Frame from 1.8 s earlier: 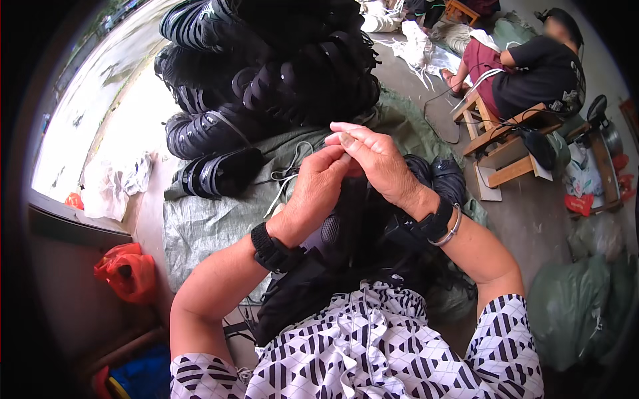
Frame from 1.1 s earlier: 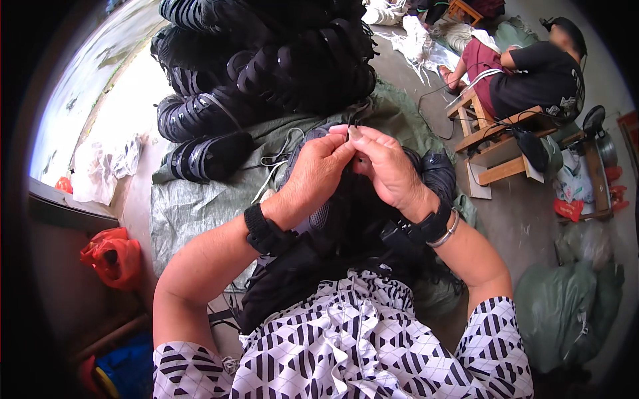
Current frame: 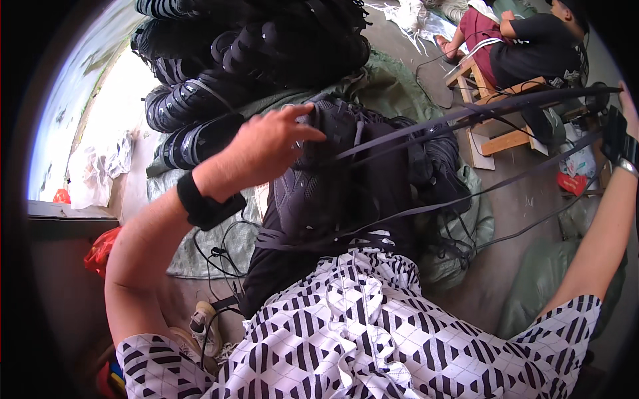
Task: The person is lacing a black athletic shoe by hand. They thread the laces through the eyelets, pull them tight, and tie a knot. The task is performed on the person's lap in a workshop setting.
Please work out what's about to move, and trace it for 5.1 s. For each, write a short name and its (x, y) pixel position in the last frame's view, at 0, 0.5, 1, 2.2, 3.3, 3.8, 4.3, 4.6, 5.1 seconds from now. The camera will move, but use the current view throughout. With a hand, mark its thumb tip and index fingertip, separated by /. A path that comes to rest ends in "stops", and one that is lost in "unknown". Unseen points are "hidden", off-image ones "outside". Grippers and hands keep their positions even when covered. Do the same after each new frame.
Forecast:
black athletic shoe upper: (315, 165) (319, 183) (318, 170) (313, 166) (310, 163) (310, 162) (316, 162) stops
dark flat shoelace: (413, 124) (474, 119) (375, 143) (361, 175) (367, 78) (375, 79) (360, 131) (347, 155) (352, 142)
left hand: (299, 148)/(327, 127) (384, 138)/(383, 153) (334, 147)/(334, 139) (307, 162)/(294, 169) (321, 197)/(306, 154) (326, 187)/(331, 173) (331, 174)/(334, 168) (333, 176)/(334, 169) (315, 172)/(324, 157)

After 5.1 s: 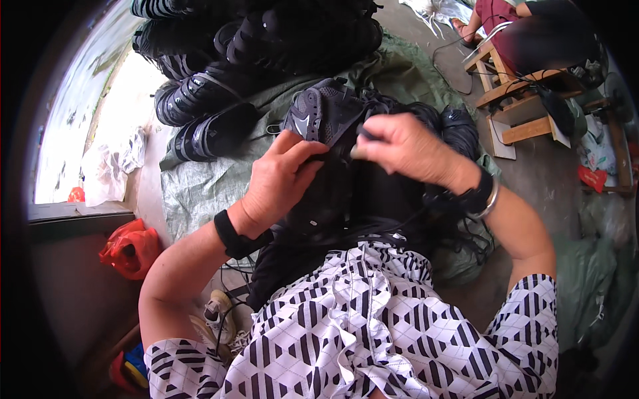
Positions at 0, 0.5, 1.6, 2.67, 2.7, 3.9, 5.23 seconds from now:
dark flat shoelace: (357, 133) (362, 135) (365, 121) (367, 49) (366, 47) (384, 103) (319, 159)
left hand: (319, 165)/(327, 150) (312, 165)/(312, 157) (334, 165)/(333, 159) (318, 204)/(326, 199) (317, 204)/(326, 199) (195, 75)/(200, 80) (277, 155)/(276, 170)
right hand: (359, 143)/(368, 141) (369, 159)/(373, 161) (381, 109)/(388, 121) outside outside (551, 105)/(540, 108) (356, 160)/(360, 163)

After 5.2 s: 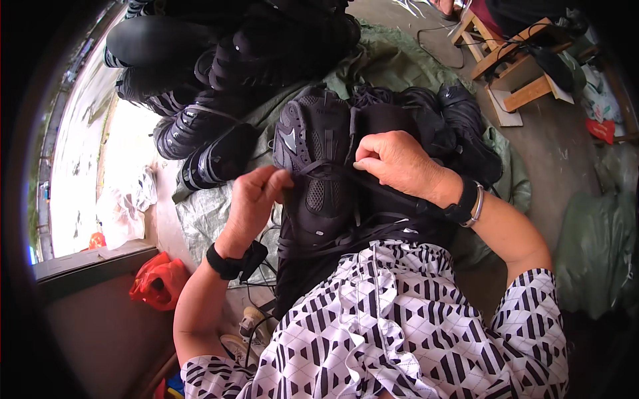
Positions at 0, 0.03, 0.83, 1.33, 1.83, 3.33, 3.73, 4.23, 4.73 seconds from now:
black athletic shoe upper: (316, 167) (316, 166) (318, 166) (319, 168) (319, 166) (318, 171) (332, 171) stops
dark flat shoelace: (324, 168) (324, 167) (325, 167) (325, 171) (349, 169) (309, 188) (327, 168) (328, 167) (347, 161)
left hand: (283, 171)/(286, 185) (277, 165)/(284, 178) (296, 163)/(299, 177) (300, 166)/(296, 177) (303, 158)/(296, 169) (312, 170)/(304, 157) (326, 131)/(322, 143) (310, 99)/(315, 112) (342, 154)/(340, 149)
right hand: (360, 161)/(365, 163) (359, 160)/(364, 162) (354, 167)/(360, 168) (359, 170)/(358, 169) (364, 343)/(339, 353) (367, 164)/(361, 152) (358, 164)/(354, 155) (372, 172)/(373, 162) (369, 171)/(363, 154)

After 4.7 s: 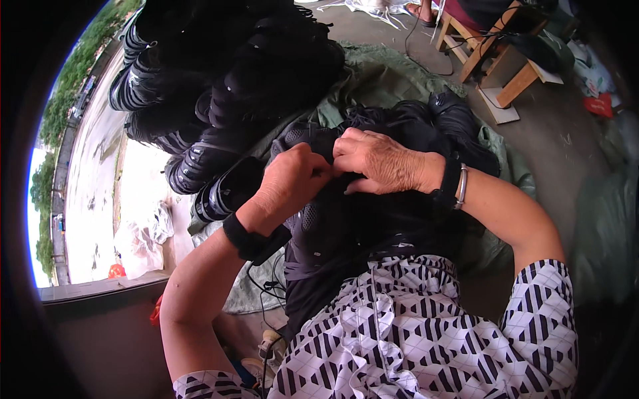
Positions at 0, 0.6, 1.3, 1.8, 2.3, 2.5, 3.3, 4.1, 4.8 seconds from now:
black athletic shoe upper: (315, 192) (319, 196) (305, 191) (315, 191) (299, 184) (302, 189) (308, 188) (306, 194) (301, 192)
dark flat shoelace: (329, 182) (330, 187) (296, 185) (317, 185) (314, 176) (339, 203) (344, 171) (330, 194) (296, 179)
left hand: (324, 175)/(323, 170) (333, 189)/(319, 185) (286, 142)/(290, 142) (137, 239)/(137, 233) (260, 203)/(278, 201) (318, 200)/(329, 192) (299, 184)/(287, 184) (270, 179)/(270, 175) (191, 179)/(193, 172)
right hand: (353, 188)/(344, 173) (343, 195)/(341, 178) (293, 194)/(295, 193) (548, 137)/(544, 139) (368, 189)/(368, 197) (369, 241)/(365, 236) (400, 139)/(405, 140) (366, 210)/(365, 213) (341, 172)/(334, 173)

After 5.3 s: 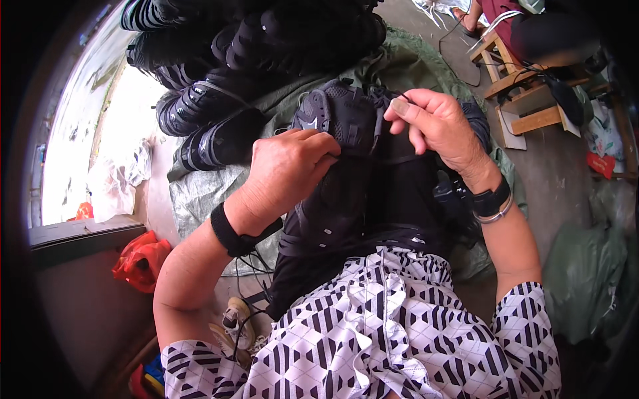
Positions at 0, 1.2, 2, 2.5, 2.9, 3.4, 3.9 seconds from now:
dark flat shoelace: (364, 158) (365, 152) (378, 152) (376, 153) (364, 159) (351, 157) (338, 156)
left hand: (330, 161)/(332, 151) (320, 167)/(312, 161) (313, 174)/(328, 170) (321, 162)/(323, 151) (311, 166)/(299, 157) (305, 148)/(292, 148) (258, 129)/(274, 139)
right hand: (391, 115)/(390, 131) (422, 132)/(414, 131) (412, 155)/(410, 160) (431, 154)/(428, 160) (446, 132)/(435, 135) (398, 141)/(386, 138) (389, 158)/(388, 157)

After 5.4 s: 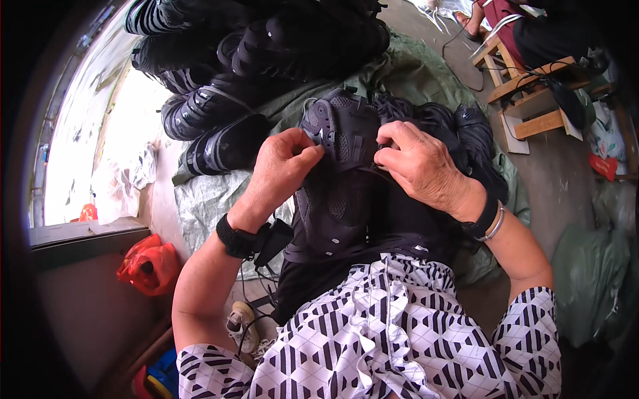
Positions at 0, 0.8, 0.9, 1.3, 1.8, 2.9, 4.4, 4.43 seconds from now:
black athletic shoe upper: (337, 172) (332, 188) (333, 183) (346, 188) (348, 175) (339, 181) (351, 163) (351, 164)
dark flat shoelace: (349, 170) (337, 190) (341, 185) (366, 164) (363, 158) (356, 122) (359, 156) (359, 156)
left hand: (321, 154)/(312, 158) (326, 192)/(323, 172) (332, 187)/(325, 170) (375, 145)/(371, 140) (373, 138)/(369, 132) (356, 105)/(362, 109) (316, 154)/(321, 140) (332, 165)/(337, 149)
right hand: (391, 162)/(388, 159) (378, 182)/(385, 177) (378, 179)/(385, 177) (382, 175)/(384, 173) (384, 176)/(380, 169) (361, 123)/(352, 133) (412, 145)/(406, 157) (400, 148)/(398, 161)

